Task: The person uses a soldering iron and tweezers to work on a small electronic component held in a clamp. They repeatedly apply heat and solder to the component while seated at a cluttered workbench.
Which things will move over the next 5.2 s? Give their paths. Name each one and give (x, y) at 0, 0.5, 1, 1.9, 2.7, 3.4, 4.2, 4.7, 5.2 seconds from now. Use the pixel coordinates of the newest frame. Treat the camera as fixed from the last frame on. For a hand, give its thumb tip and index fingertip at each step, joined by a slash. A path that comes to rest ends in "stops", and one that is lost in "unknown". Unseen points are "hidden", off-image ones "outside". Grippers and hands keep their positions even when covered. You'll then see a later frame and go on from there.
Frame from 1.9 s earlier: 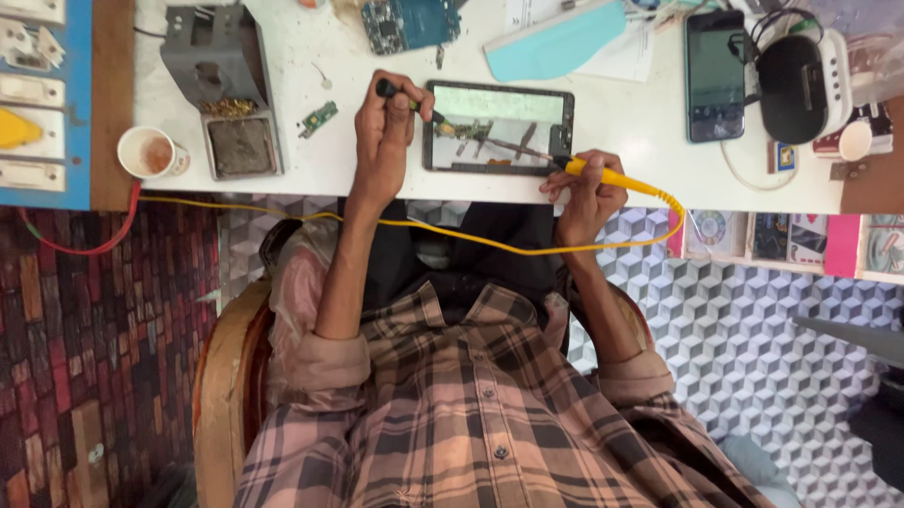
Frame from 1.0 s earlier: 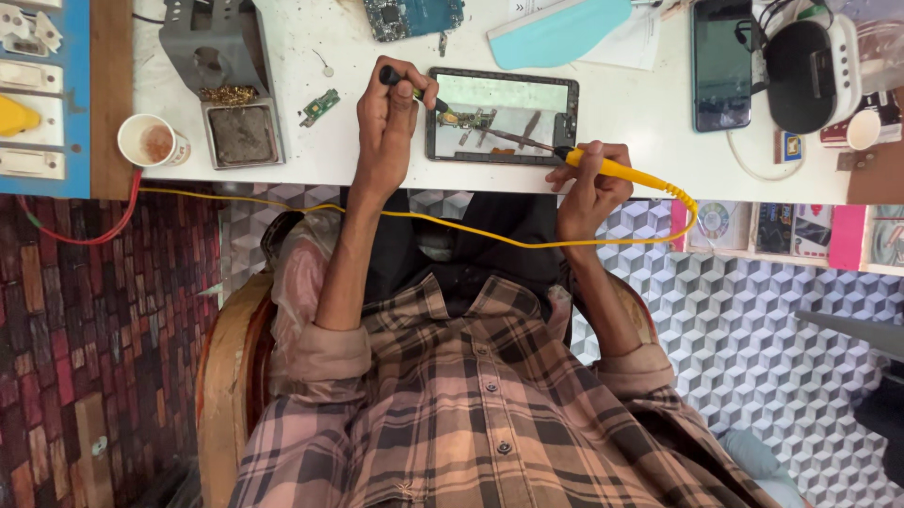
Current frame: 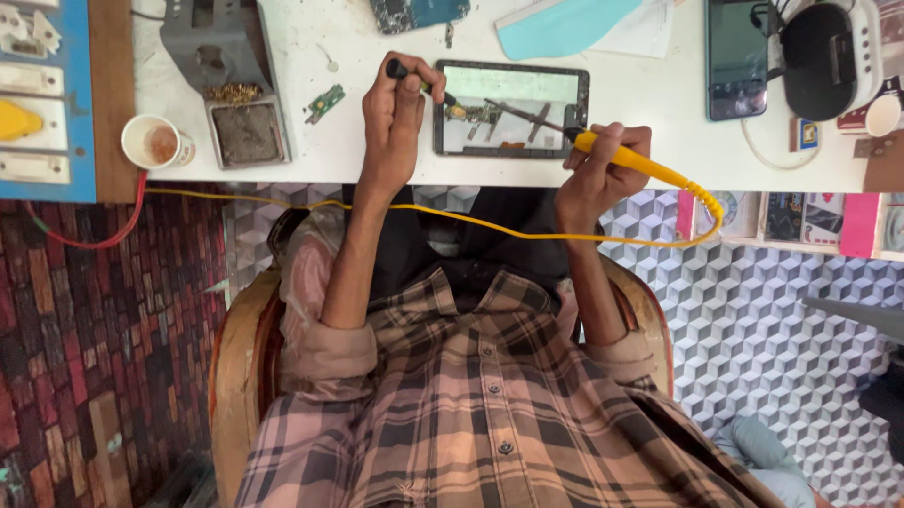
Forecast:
yellow soldering iron: (596, 145) (588, 161) (572, 162) (579, 157) (590, 161) (593, 168) (590, 165) (596, 161) (609, 136)
right hand: (616, 124)/(599, 140) (611, 147)/(590, 156) (586, 142)/(574, 152) (603, 145)/(581, 153) (615, 148)/(590, 157) (616, 160)/(597, 163) (612, 152)/(594, 155) (623, 146)/(598, 153) (640, 123)/(618, 130)

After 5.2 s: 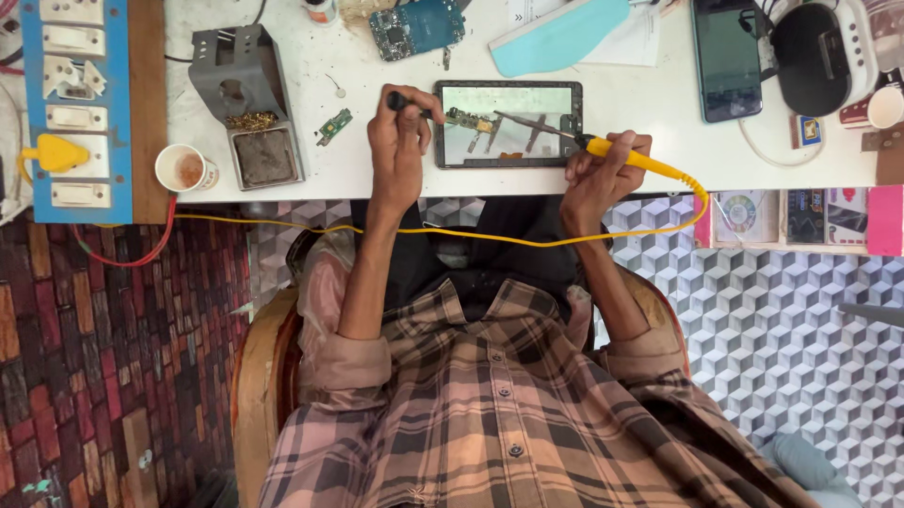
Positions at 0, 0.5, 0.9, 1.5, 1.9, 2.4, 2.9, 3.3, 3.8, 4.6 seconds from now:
yellow soldering iron: (605, 150) (601, 149) (594, 147) (598, 151) (599, 145) (615, 129) (628, 145) (622, 148) (619, 152) (604, 154)
right hand: (633, 136)/(614, 144) (628, 135)/(609, 145) (619, 131)/(600, 142) (624, 137)/(607, 146) (620, 135)/(602, 134) (614, 131)/(618, 119) (643, 136)/(629, 134) (631, 136)/(626, 138) (638, 138)/(623, 144) (614, 142)/(610, 146)

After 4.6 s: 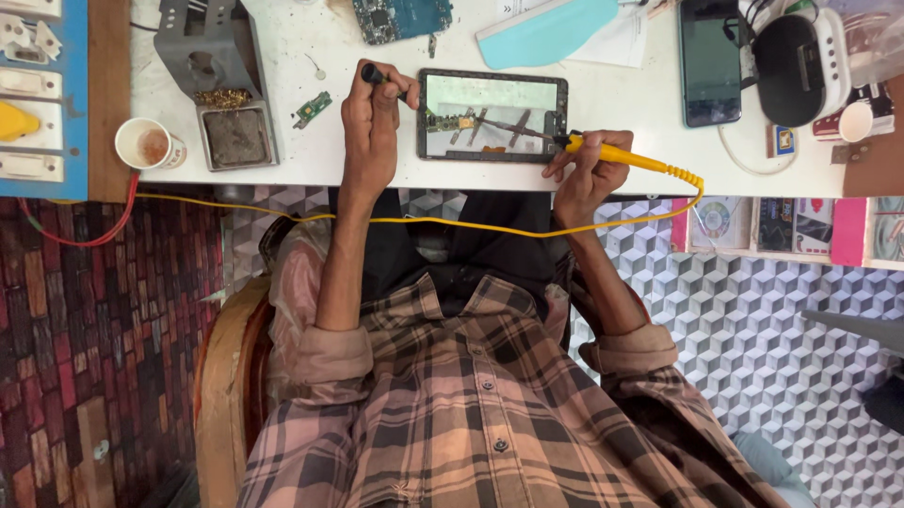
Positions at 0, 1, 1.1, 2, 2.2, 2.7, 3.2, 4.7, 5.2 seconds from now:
yellow soldering iron: (585, 147) (583, 150) (584, 150) (587, 149) (588, 149) (586, 148) (587, 145) (580, 106) (580, 122)
left hand: (388, 79)/(403, 86) (386, 87)/(401, 91) (386, 87)/(401, 91) (386, 87)/(400, 92) (387, 88)/(401, 91) (389, 90)/(406, 92) (389, 86)/(404, 89) (406, 73)/(419, 84) (401, 73)/(416, 85)
right hand: (596, 135)/(591, 140) (596, 136)/(591, 143) (596, 136)/(590, 141) (602, 135)/(593, 142) (602, 136)/(594, 141) (603, 136)/(596, 143) (603, 129)/(594, 138) (555, 73)/(574, 115) (578, 92)/(582, 130)

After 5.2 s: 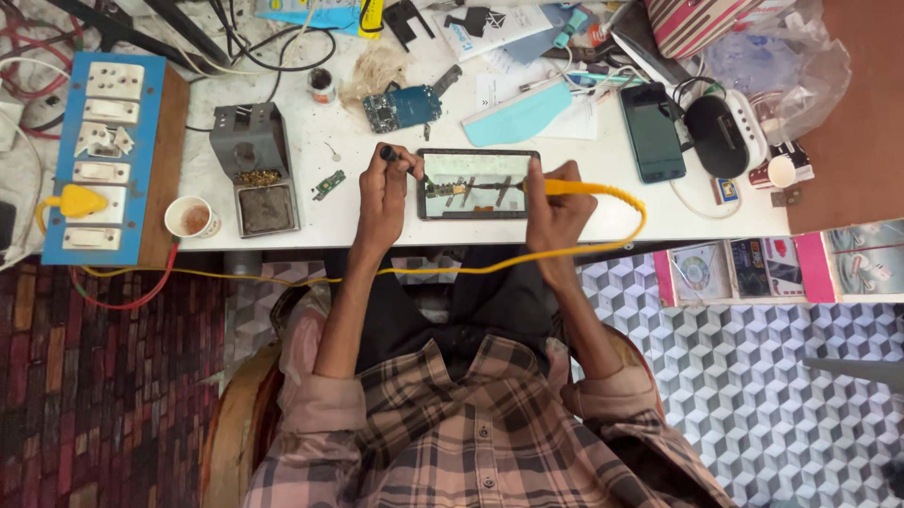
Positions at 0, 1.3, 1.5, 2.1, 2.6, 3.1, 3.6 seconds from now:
yellow soldering iron: (544, 186) (543, 211) (542, 215) (543, 212) stops
right hand: (539, 164)/(546, 193) (551, 204)/(543, 207) (550, 203)/(542, 207) (553, 201)/(544, 205) stops

